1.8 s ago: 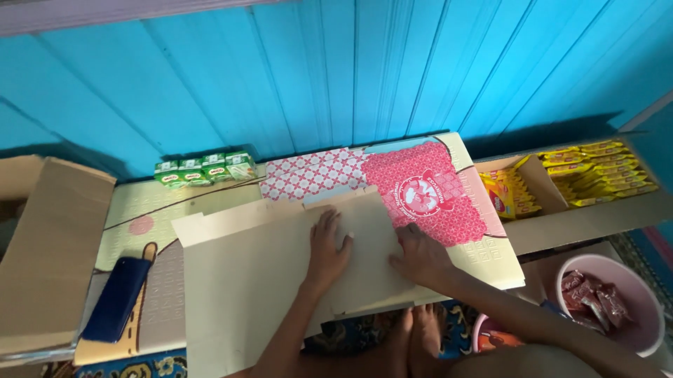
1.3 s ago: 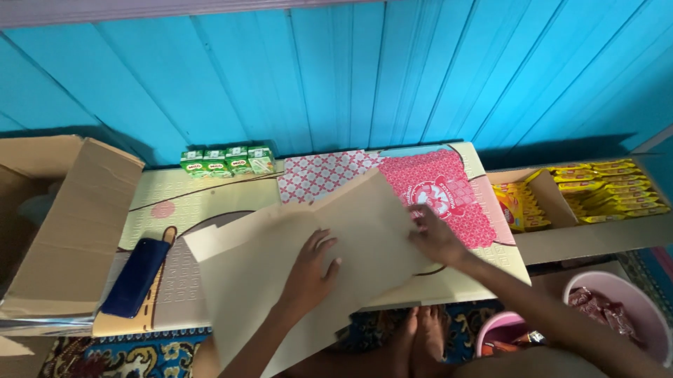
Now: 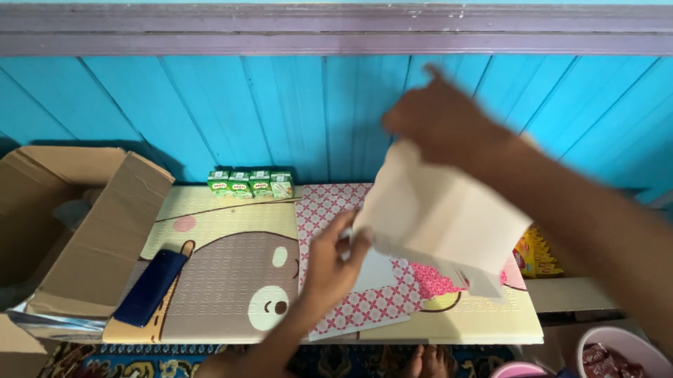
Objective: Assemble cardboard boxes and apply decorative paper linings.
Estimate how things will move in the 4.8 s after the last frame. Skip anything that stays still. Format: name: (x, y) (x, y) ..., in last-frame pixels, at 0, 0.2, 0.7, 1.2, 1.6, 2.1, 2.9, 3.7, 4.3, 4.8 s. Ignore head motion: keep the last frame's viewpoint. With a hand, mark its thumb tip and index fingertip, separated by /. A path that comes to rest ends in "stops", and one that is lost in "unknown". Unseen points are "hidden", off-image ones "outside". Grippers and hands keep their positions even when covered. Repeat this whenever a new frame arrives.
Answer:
flat grey cardboard box blank: (442, 215) (415, 225) (402, 260) (398, 264) (398, 260) stops
left hand: (372, 232)/(371, 215) (348, 275)/(339, 255) (317, 346)/(307, 319) (306, 333)/(301, 320) (309, 292)/(303, 274) (309, 273)/(298, 260) (309, 255)/(304, 241) (313, 234)/(306, 237) (311, 238)/(306, 242) (313, 243)/(308, 250)
right hand: (428, 144)/(401, 137) (360, 193)/(327, 187) (305, 274)/(309, 246) (313, 270)/(314, 244) (322, 265)/(325, 242) (321, 256)/(324, 236) (317, 255)/(313, 229) stops

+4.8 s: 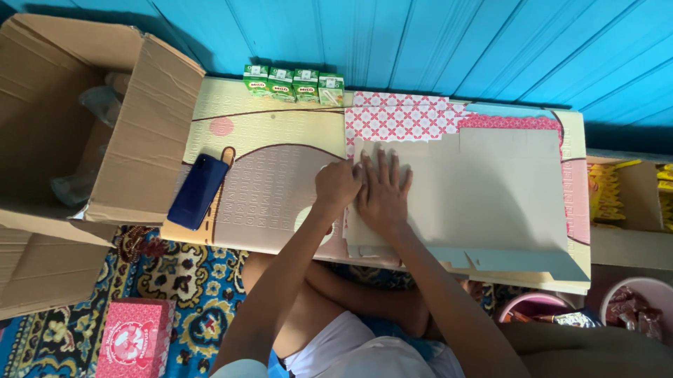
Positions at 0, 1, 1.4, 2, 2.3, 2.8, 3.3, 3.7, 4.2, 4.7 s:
flat grey cardboard box blank: (459, 202) (461, 200) (460, 201) (459, 201) (459, 199) (461, 199) (459, 199) (464, 186) stops
left hand: (359, 166)/(352, 171) (361, 176)/(353, 176) (360, 178)/(352, 180) (360, 183)/(351, 178) (359, 186)/(352, 182) (360, 190)/(352, 191) (357, 196)/(349, 197) (358, 188)/(349, 187) (361, 187)/(351, 188) (361, 192)/(352, 188)
right hand: (363, 187)/(363, 155) (363, 192)/(365, 161) (363, 192)/(365, 159) (362, 203)/(362, 171) (361, 203)/(362, 171) (362, 204)/(363, 175) (362, 208)/(364, 178) (366, 192)/(368, 165) (363, 202)/(365, 173) (363, 203)/(366, 173)

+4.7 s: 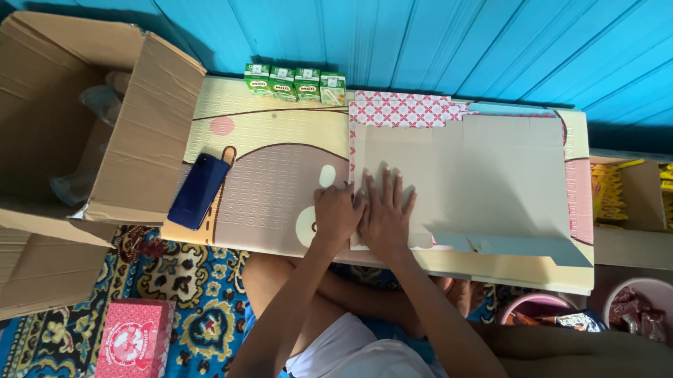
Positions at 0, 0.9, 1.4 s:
left hand: (362, 193)/(353, 189) (361, 206)/(351, 208) (359, 211)/(352, 210)

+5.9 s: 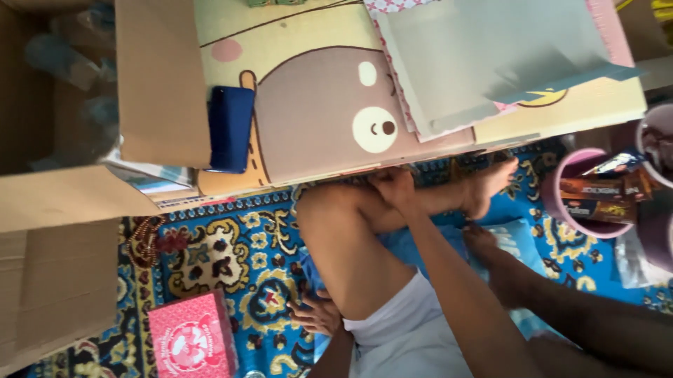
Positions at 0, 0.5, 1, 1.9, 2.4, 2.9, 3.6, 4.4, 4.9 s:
pink bowl of Nextar and Arden snacks: (595, 193) (595, 193) (595, 193) (595, 193) (595, 193) (595, 193) (577, 197) (649, 215) (665, 203)
right hand: (373, 178)/(379, 175) (400, 212)/(402, 209) (462, 249)/(477, 248) (506, 246)/(510, 244) (494, 280)/(443, 239) (596, 237)/(595, 230) (584, 229)/(595, 233) (666, 220)/outside (546, 227)/(560, 207)

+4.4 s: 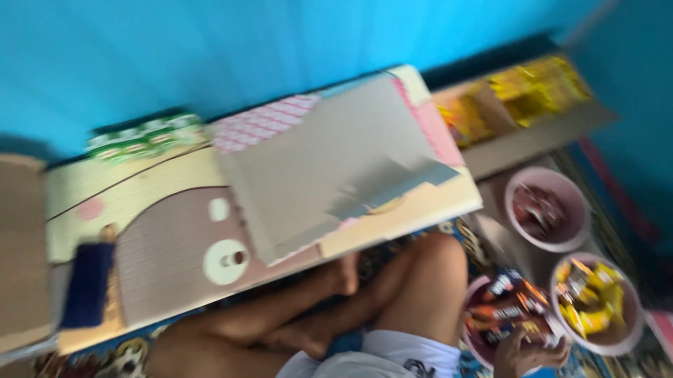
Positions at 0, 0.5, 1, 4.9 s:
flat grey cardboard box blank: (331, 168) (331, 168) (331, 168) (364, 185)
pink bowl of Nextar and Arden snacks: (508, 320) (401, 310) stops
right hand: (523, 326)/(559, 338) (419, 331)/(431, 310) outside (271, 175)/(265, 159)

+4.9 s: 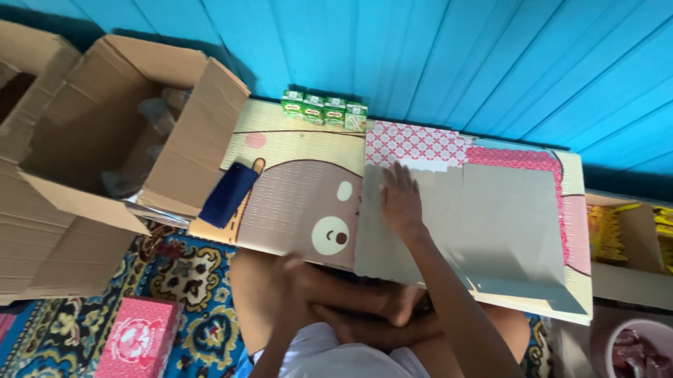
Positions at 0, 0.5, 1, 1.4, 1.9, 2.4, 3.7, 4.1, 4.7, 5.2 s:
left hand: (304, 268)/(309, 268) (372, 209)/(366, 181) (385, 208)/(378, 179) (368, 230)/(361, 196) (392, 223)/(380, 194) (382, 223)/(369, 194) (364, 226)/(367, 201) (364, 239)/(364, 224) (378, 239)/(378, 224) (380, 247)/(378, 233)
right hand: (384, 185)/(384, 168) (372, 196)/(372, 174) (375, 201)/(373, 174) (372, 195)/(374, 174) (373, 214)/(374, 183) (373, 210)/(373, 181) (372, 218)/(376, 193) (374, 229)/(377, 206) (370, 244)/(375, 211) (376, 256)/(374, 226)

